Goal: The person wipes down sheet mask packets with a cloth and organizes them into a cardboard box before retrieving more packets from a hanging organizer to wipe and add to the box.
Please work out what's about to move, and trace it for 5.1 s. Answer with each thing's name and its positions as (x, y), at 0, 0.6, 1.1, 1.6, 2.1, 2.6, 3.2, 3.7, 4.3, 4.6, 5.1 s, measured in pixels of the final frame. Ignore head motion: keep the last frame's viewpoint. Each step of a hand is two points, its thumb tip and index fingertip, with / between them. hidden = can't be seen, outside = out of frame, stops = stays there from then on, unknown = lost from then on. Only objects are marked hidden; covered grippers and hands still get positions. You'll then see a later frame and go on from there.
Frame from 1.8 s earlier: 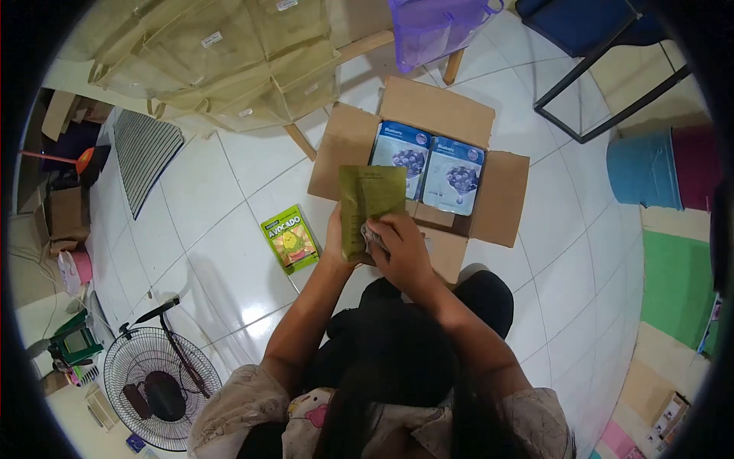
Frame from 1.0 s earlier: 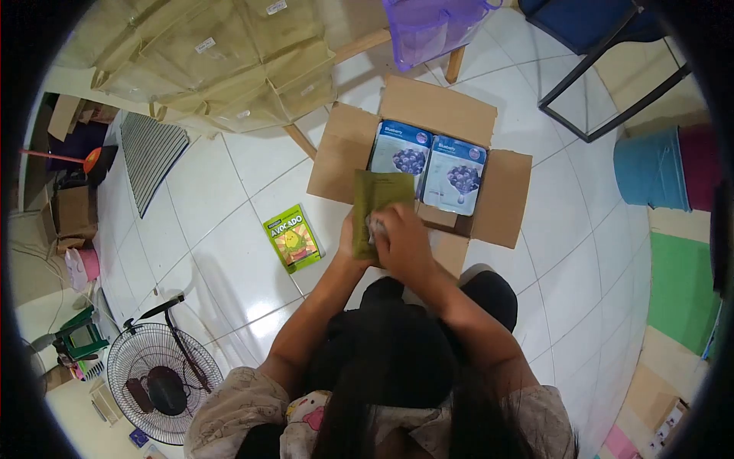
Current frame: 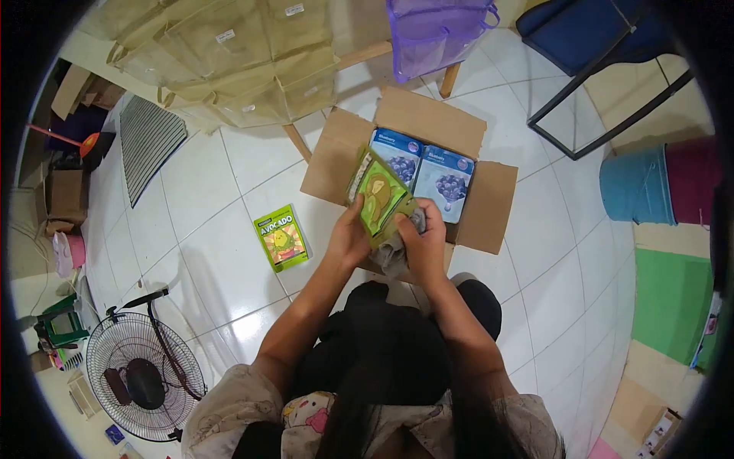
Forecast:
olive green kiwifruit mask packet: (381, 195) (380, 207) (384, 216) (392, 163) stops
bright green avocado mask packet: (281, 238) (281, 238) (281, 238) (281, 238) (281, 238) (282, 238) (284, 224) (357, 232) (362, 213) (375, 227) (411, 192)
gray wiping cloth: (396, 248) (392, 193) (392, 211) (407, 258) (408, 257) (389, 259) (371, 244) (367, 191) (403, 229) (376, 218) (411, 265)
left hand: (357, 194)/(378, 187) (358, 201)/(379, 199) (362, 199)/(386, 201) (382, 149)/(375, 135) (412, 173)/(412, 146) (271, 228)/(245, 231) (280, 239)/(289, 216) (347, 226)/(368, 214) (337, 190)/(371, 192) (361, 200)/(385, 207) (420, 179)/(416, 163)
right hand: (394, 217)/(402, 204) (390, 198)/(393, 186) (387, 212)/(386, 200) (375, 267)/(375, 258) (373, 273)/(372, 262) (379, 260)/(381, 248) (339, 257)/(337, 245) (370, 195)/(370, 183) (358, 244)/(353, 229) (378, 220)/(377, 206) (374, 292)/(376, 284)

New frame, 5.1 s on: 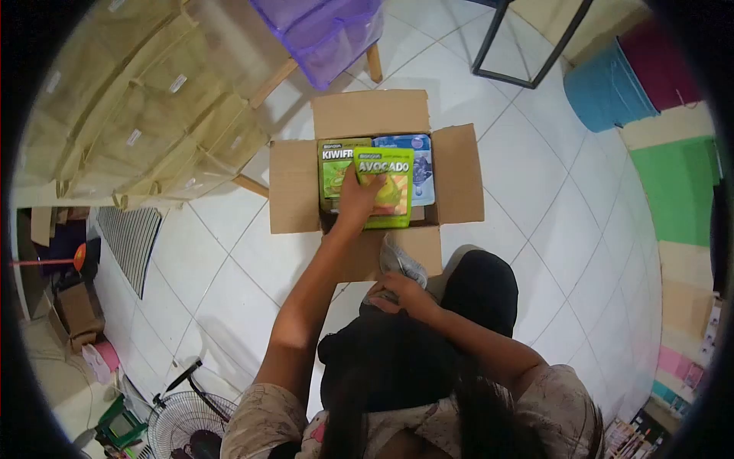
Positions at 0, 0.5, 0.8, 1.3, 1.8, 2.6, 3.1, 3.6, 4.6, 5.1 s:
bright green avocado mask packet: (383, 187) (397, 168) (398, 170) (465, 134) (465, 134) (465, 134) (465, 134) (465, 134) (472, 119) (468, 115)
gray wiping cloth: (399, 264) (402, 263) (404, 261) (435, 239) (446, 242) (492, 200) (496, 176) (527, 133) (541, 149) (496, 160)
open cardboard box: (376, 181) (376, 181) (376, 181) (378, 182) (380, 184) (432, 143) (449, 111) (455, 104) stops
left hand: (378, 176)/(369, 162) (426, 176)/(424, 148) (432, 174)/(426, 144) (395, 173)/(387, 140) (328, 216)/(310, 193) (381, 160)/(371, 135) (398, 113)/(394, 92) (433, 111)/(446, 74) (452, 118)/(475, 81) (459, 131)/(475, 97)
right hand: (373, 303)/(373, 294) (376, 291)/(376, 283) (378, 289)/(378, 281) (434, 199)/(465, 188) (440, 208)/(448, 206) (464, 173)/(484, 172) (491, 141)/(494, 147) (478, 119)/(485, 88) (493, 124)/(497, 107) (476, 112)/(493, 94)

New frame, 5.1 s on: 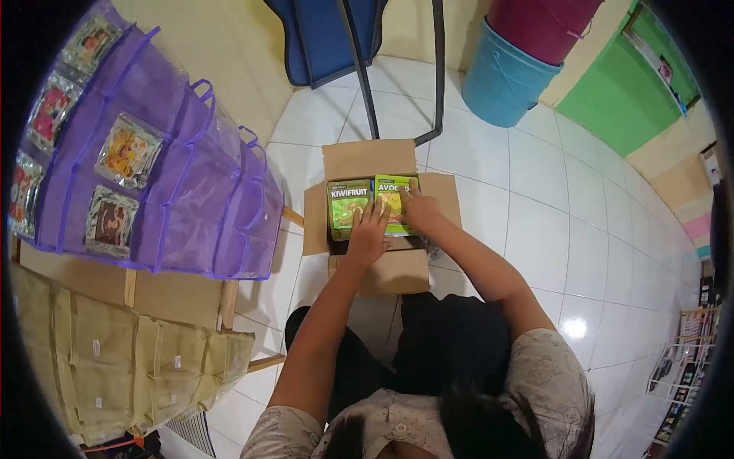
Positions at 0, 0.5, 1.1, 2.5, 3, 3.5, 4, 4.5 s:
gray wiping cloth: (434, 248) (436, 240) (456, 243) (520, 201) (516, 211) (538, 217) (429, 288) (421, 290)
red and silver foil sachet: hidden hidden hidden hidden (35, 175) hidden (373, 270) (370, 261)
left hand: (390, 244)/(388, 207) (396, 235)/(397, 202) (402, 226)/(414, 195) unknown
right hand: (396, 217)/(403, 186) (418, 208)/(419, 186) (446, 216)/(451, 201) (537, 176)/(536, 162) (535, 185)/(534, 170) (556, 194)/(551, 179) (396, 284)/(390, 271) (396, 277)/(395, 267)

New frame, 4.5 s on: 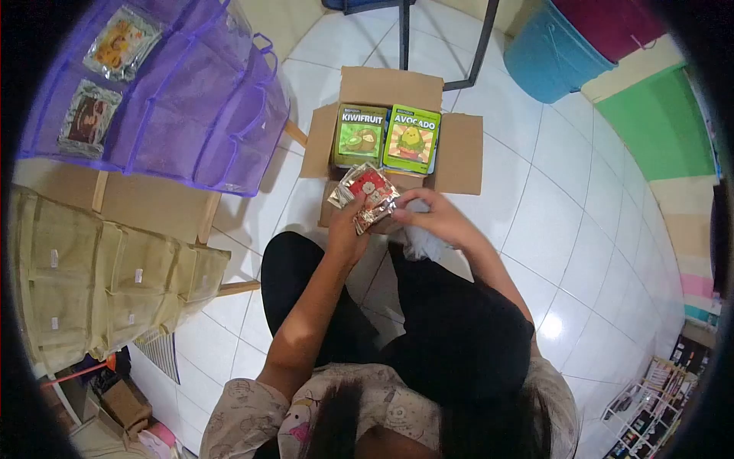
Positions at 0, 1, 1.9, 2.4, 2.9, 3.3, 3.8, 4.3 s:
gray wiping cloth: (421, 238) (425, 227) (410, 221) (387, 219) (364, 238) (420, 229) (378, 229) (372, 244)
red and silver foil sachet: (370, 194) (408, 184) (365, 212) (376, 214) (377, 219) (373, 222) (367, 232) (353, 229)
left hand: (359, 193)/(368, 182) (367, 278)/(355, 258) (354, 215)/(363, 202) (348, 212)/(379, 201) (349, 219)/(377, 207) (345, 218)/(372, 205) (356, 213)/(370, 200) (330, 204)/(356, 195)
right hand: (396, 217)/(397, 205) (413, 194)/(416, 194) (413, 217)/(410, 194) (392, 221)/(384, 208) (376, 246)/(364, 236) (381, 246)/(371, 238) (369, 215)/(371, 203) (369, 252)/(366, 230)

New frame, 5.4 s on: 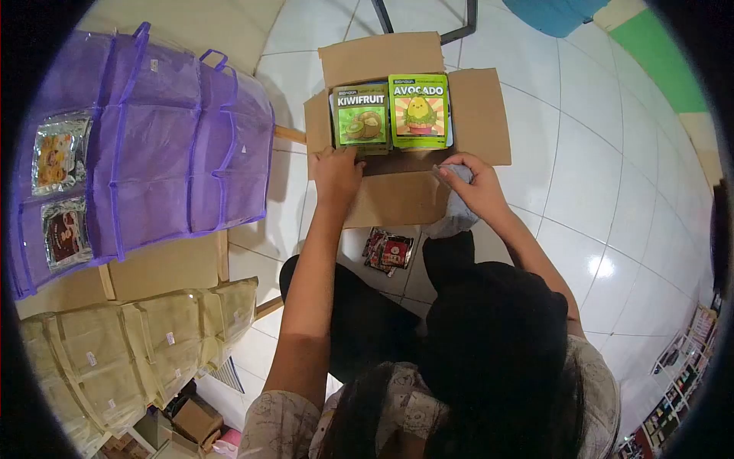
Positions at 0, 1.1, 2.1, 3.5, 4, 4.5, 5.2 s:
gray wiping cloth: (454, 201) (463, 198) (501, 186) (455, 213) (449, 224) (420, 240) (414, 188)
red and silver foil sachet: (396, 250) (396, 250) (391, 252) (390, 231) (388, 231) (382, 238) (382, 180)
left hand: (360, 164)/(355, 156) (378, 147)/(377, 119) (391, 255)/(370, 239) (366, 216)/(390, 203) (380, 205)/(406, 193) (385, 216)/(409, 210) (368, 170)/(369, 163)
right hand: (442, 173)/(447, 166) (449, 173)/(452, 167) (507, 165)/(494, 148) (409, 240)/(397, 227) (406, 260)/(395, 249) (400, 242)/(392, 227) (403, 187)/(404, 170)

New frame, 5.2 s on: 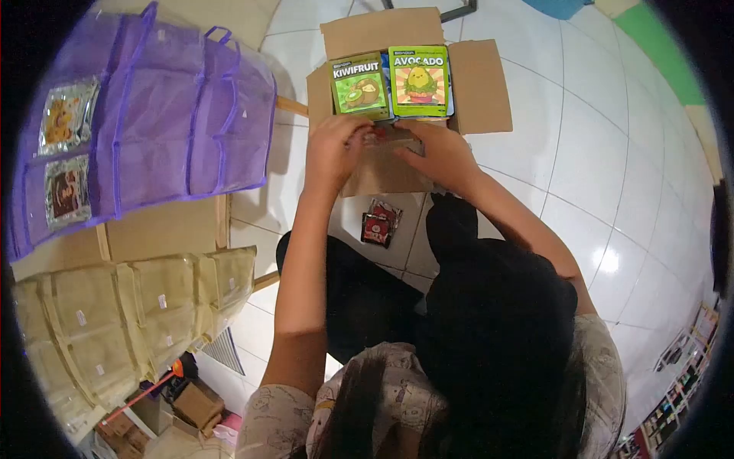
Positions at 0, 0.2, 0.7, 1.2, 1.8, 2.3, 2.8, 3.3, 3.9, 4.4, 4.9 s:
gray wiping cloth: (413, 149) (446, 167) (462, 170) (463, 171) (467, 155) (461, 160) (427, 185) (410, 200) (421, 187) (452, 161) (461, 153)
red and silver foil sachet: (376, 229) (376, 229) (376, 229) (376, 229) (376, 229) (379, 229) (389, 199) (396, 185) (388, 179) (371, 130) (369, 132)
left hand: (366, 131)/(366, 124) (360, 124)/(359, 122) (357, 125)/(356, 120) (358, 139)/(364, 135) (354, 231)/(348, 224) (377, 231)/(362, 218) (384, 193)/(393, 189) (381, 180)/(399, 170) (387, 175)/(378, 165) (354, 129)/(360, 124) (347, 149)/(352, 145)
right hand: (401, 148)/(402, 132) (427, 145)/(431, 126) (445, 140)/(450, 126) (447, 142)/(450, 131) (458, 142)/(462, 125) (453, 145)/(455, 127) (421, 182)/(415, 161) (412, 197)/(401, 180) (403, 181)/(410, 164) (436, 148)/(440, 135) (449, 137)/(453, 127)

